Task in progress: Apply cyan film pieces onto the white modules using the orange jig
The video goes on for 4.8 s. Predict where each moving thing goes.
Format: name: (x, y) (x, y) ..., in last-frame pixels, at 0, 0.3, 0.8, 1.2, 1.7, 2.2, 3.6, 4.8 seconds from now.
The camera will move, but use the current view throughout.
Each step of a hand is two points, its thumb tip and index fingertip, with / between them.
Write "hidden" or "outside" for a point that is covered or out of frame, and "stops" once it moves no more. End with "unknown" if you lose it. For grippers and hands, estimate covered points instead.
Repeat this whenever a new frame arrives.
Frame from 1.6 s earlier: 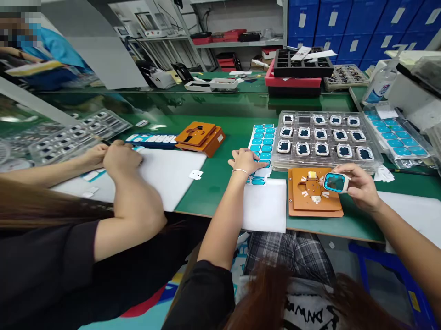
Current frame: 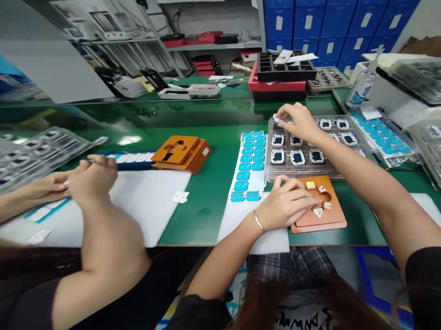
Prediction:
white square module: (278, 119) (321, 162) (324, 189) (325, 190) (316, 192) (313, 196) (321, 198) (327, 155)
cyan film piece: hidden (310, 200) (312, 200) (314, 199) (316, 195) (313, 197) (320, 198) (327, 155)
left hand: (312, 205)/(322, 203) (305, 198)/(314, 204) (315, 215)/(314, 206) (315, 224)/(317, 206) (314, 205)/(306, 187) (315, 211)/(309, 188) (323, 209)/(319, 188) (290, 172)/(287, 156)
right hand: (281, 125)/(276, 120) (333, 167)/(325, 166) (332, 202)/(327, 199) (335, 200)/(328, 190) (323, 205)/(319, 192) (320, 206)/(318, 198) (329, 209)/(324, 189) (332, 161)/(328, 157)

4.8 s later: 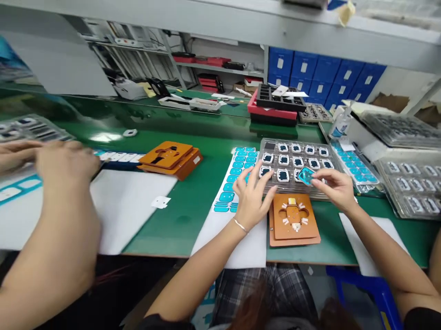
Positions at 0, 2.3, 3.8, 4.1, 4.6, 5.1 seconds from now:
clear plastic tray of modules: (298, 162) (166, 140) (173, 148) stops
sheet of cyan film pieces: (236, 178) (236, 178) (236, 178) (244, 171) (243, 173) (248, 171)
left hand: (275, 188)/(274, 173) (215, 166)/(234, 166) (242, 151)/(245, 152) (248, 179)/(241, 177) (250, 189)/(242, 183) (256, 180)/(255, 168)
right hand: (311, 181)/(307, 178) (199, 135)/(200, 135) unknown

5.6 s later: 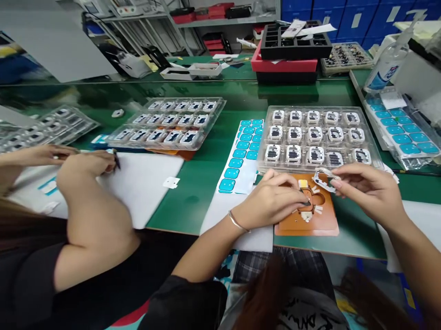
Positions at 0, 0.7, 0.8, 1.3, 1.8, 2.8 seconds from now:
white square module: (325, 180) (320, 188) (321, 189) (312, 197) (305, 199) (305, 200)
left hand: (303, 203)/(307, 202) (294, 201)/(306, 208) (295, 202)/(306, 208) (310, 220)/(304, 188) (306, 217)/(300, 188) (310, 220)/(310, 188)
right hand: (333, 183)/(330, 176) (331, 197)/(326, 188) (331, 199)/(327, 192) (320, 207)/(315, 200) (313, 208)/(311, 204) (311, 211)/(311, 199)

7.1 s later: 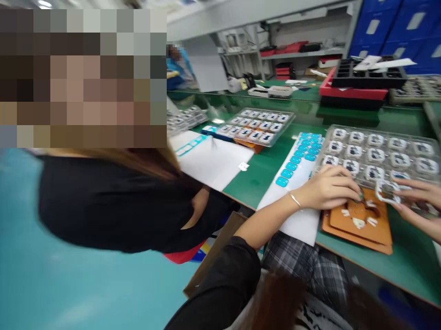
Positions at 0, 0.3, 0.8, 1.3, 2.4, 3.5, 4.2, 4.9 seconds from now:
white square module: (388, 192) (387, 187) (378, 193) (365, 204) (355, 208) (365, 210) (376, 211) (368, 215)
cyan film piece: (360, 194) (359, 200) (358, 210) (356, 208) (357, 208) (369, 209) (378, 210) (372, 214)
left hand: (348, 198)/(357, 204) (353, 204)/(360, 210) (359, 223)/(363, 216) (358, 224)/(356, 197) (358, 219)/(355, 198) (369, 237)/(381, 196) (359, 206)/(370, 209) (363, 212)/(355, 218)
right hand: (395, 203)/(396, 200) (394, 196)/(394, 193) (387, 203)/(387, 198) (374, 216)/(371, 207) (363, 217)/(359, 209) (367, 225)/(379, 199) (378, 226)/(379, 199) (367, 227)/(376, 205)

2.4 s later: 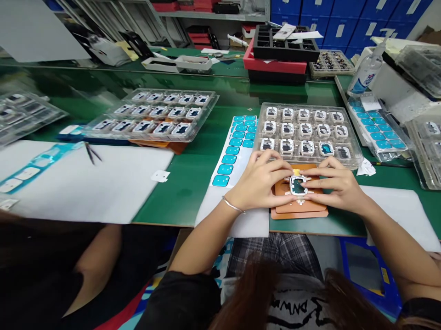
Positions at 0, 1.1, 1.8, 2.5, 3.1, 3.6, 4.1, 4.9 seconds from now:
white square module: (298, 186) (307, 186) (315, 184) (309, 190) (316, 185) (313, 189) (314, 184) (342, 156)
sheet of cyan film pieces: (236, 150) (236, 150) (236, 150) (236, 150) (236, 150) (236, 150) (236, 150) (242, 140)
cyan film piece: (298, 187) (306, 186) (313, 184) (308, 191) (315, 185) (311, 189) (312, 184) (340, 155)
left hand: (300, 198)/(296, 177) (310, 212)/(314, 170) (298, 186)/(307, 186) (301, 192)/(296, 200) (301, 186)/(309, 185) (305, 192)/(310, 180) (308, 201)/(321, 193) (254, 151)/(251, 147)
right hand: (305, 194)/(300, 187) (307, 202)/(313, 173) (315, 200)/(313, 174) (308, 203)/(310, 182) (314, 202)/(316, 173) (316, 204)/(311, 175) (315, 201)/(311, 173) (345, 165)/(340, 143)

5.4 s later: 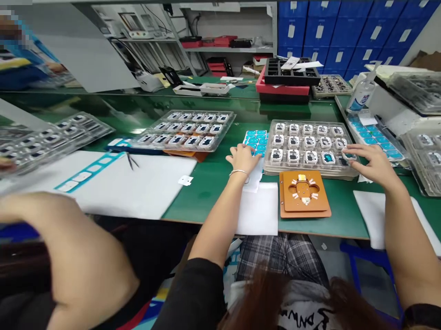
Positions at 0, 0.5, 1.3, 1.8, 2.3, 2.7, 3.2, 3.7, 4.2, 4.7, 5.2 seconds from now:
white square module: (340, 143) (340, 143) (325, 160) (315, 179) (317, 180) (316, 180) (304, 187) (303, 187) (304, 188) (321, 190) (318, 187)
sheet of cyan film pieces: (254, 150) (249, 154) (247, 158) stops
cyan film piece: hidden hidden hidden (301, 184) (305, 189) (306, 190) (304, 188) (303, 188) (304, 188) (321, 190) (319, 187)
left hand: (260, 155)/(255, 153) (261, 157)/(253, 155) (260, 159)/(255, 154) (295, 183)/(299, 186) (305, 202)/(305, 199) (305, 206)/(305, 197) (306, 199)/(300, 179) (305, 200)/(301, 180) (309, 197)/(305, 181) (313, 203)/(317, 178) (305, 193)/(314, 194)
right hand: (349, 160)/(342, 154) (341, 146)/(338, 145) (331, 167)/(330, 163) (320, 187)/(323, 182) (327, 188)/(321, 181) (324, 186)/(319, 181) (311, 193)/(307, 191) (310, 193)/(307, 192) (310, 196)/(310, 190) (333, 202)/(320, 178) (332, 196)/(317, 176)

